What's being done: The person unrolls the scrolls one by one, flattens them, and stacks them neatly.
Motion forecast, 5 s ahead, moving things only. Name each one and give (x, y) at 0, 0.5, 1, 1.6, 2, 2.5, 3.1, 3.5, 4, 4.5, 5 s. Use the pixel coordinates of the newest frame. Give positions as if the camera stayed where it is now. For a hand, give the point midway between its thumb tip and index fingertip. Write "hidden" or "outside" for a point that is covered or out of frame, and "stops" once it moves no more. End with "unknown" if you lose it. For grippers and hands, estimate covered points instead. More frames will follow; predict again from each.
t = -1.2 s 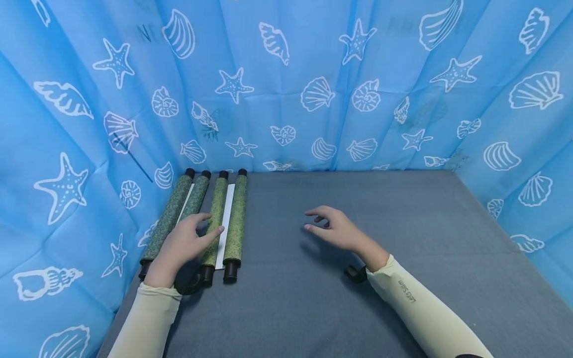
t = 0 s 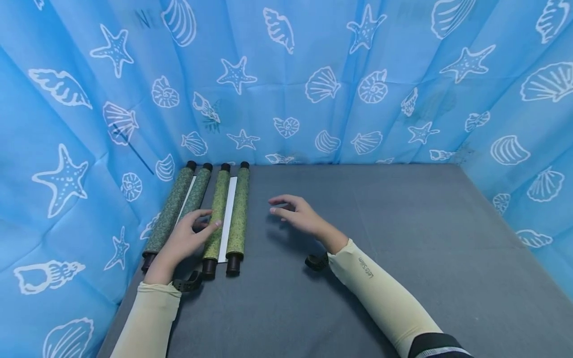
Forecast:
light green scroll: (228, 216) (228, 216) (228, 216) (227, 216) (227, 217) (228, 216) (230, 216) (234, 215) (253, 211) (276, 207) (300, 208)
left hand: (221, 216) (219, 215) (220, 216) (220, 218) (221, 218) (224, 219) (227, 219) (231, 219) (250, 217) (274, 214) (298, 214)
right hand: (275, 206) (258, 208) (247, 210) (242, 212) (238, 213) (236, 214) (239, 216) (243, 216) (263, 213) (287, 211) (311, 214)

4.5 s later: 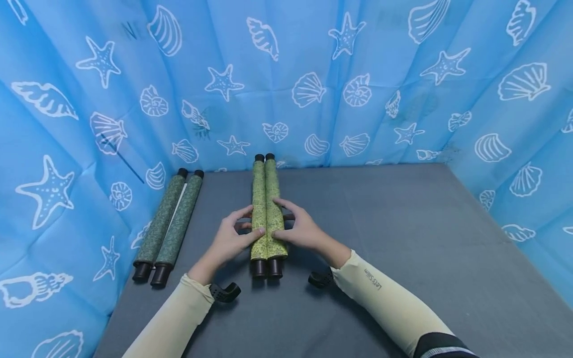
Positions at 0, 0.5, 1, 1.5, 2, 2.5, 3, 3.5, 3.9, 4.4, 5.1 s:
light green scroll: (266, 211) (290, 211) (306, 214) (314, 220) (319, 219) (321, 221) (322, 222) stops
left hand: (264, 217) (288, 217) (305, 219) (314, 223) (321, 222) (324, 224) (324, 225) (322, 225) (327, 230) (324, 234) (318, 235)
right hand: (277, 214) (301, 216) (317, 219) (326, 224) (332, 222) (333, 224) (334, 226) (334, 225) (330, 231) (334, 233) (338, 233)

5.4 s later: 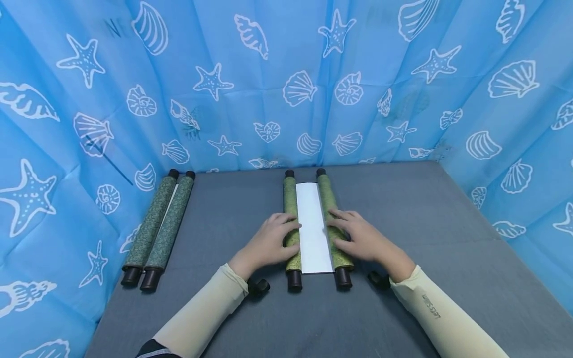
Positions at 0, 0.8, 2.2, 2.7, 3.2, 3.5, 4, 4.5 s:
left hand: (306, 234) (300, 238) (285, 239) (284, 242) (277, 240) (275, 240) (269, 240) (264, 241)
right hand: (335, 231) (349, 230) (361, 232) (363, 233) (369, 229) (368, 231) (371, 232) (372, 235)

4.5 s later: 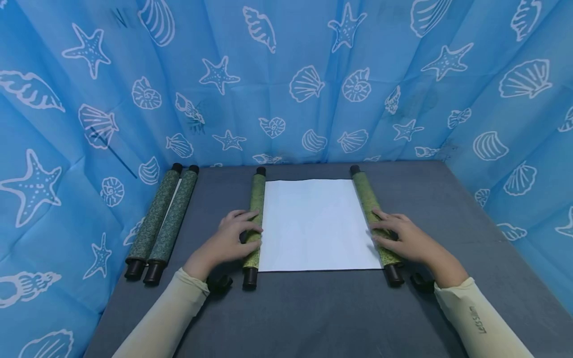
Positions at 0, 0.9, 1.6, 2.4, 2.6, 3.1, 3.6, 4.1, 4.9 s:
left hand: (268, 238) (260, 237) (253, 237) (239, 234) (237, 234) (239, 236) (237, 236) stops
right hand: (376, 234) (383, 234) (384, 237) (397, 232) (399, 233) (402, 240) (411, 236) (411, 241) (416, 241)

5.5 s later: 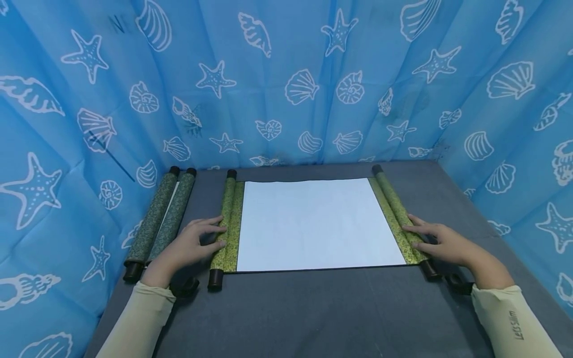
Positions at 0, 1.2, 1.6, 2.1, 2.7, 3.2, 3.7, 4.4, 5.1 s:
left hand: (231, 238) (232, 238) (232, 239) (231, 239) (223, 238) (211, 240) (203, 241) (198, 241) (192, 241)
right hand: (413, 237) (412, 239) (410, 241) (407, 231) (379, 230) (364, 227) (354, 226) (335, 224) (312, 225)

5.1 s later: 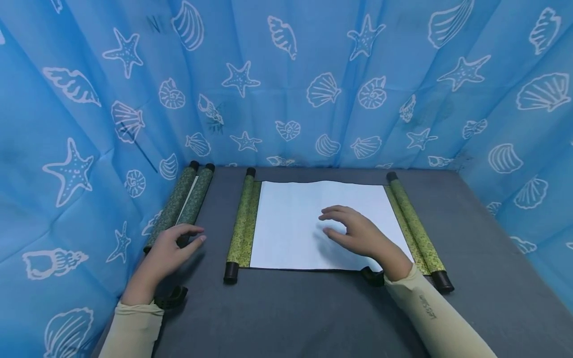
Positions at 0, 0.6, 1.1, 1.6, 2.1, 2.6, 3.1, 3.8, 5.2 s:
left hand: (209, 234) (209, 233) (205, 231) (194, 227) (178, 225) (171, 227) stops
right hand: (327, 226) (304, 228) (285, 230) (262, 233) (245, 232) (225, 239) (208, 240) (193, 238) (181, 232)

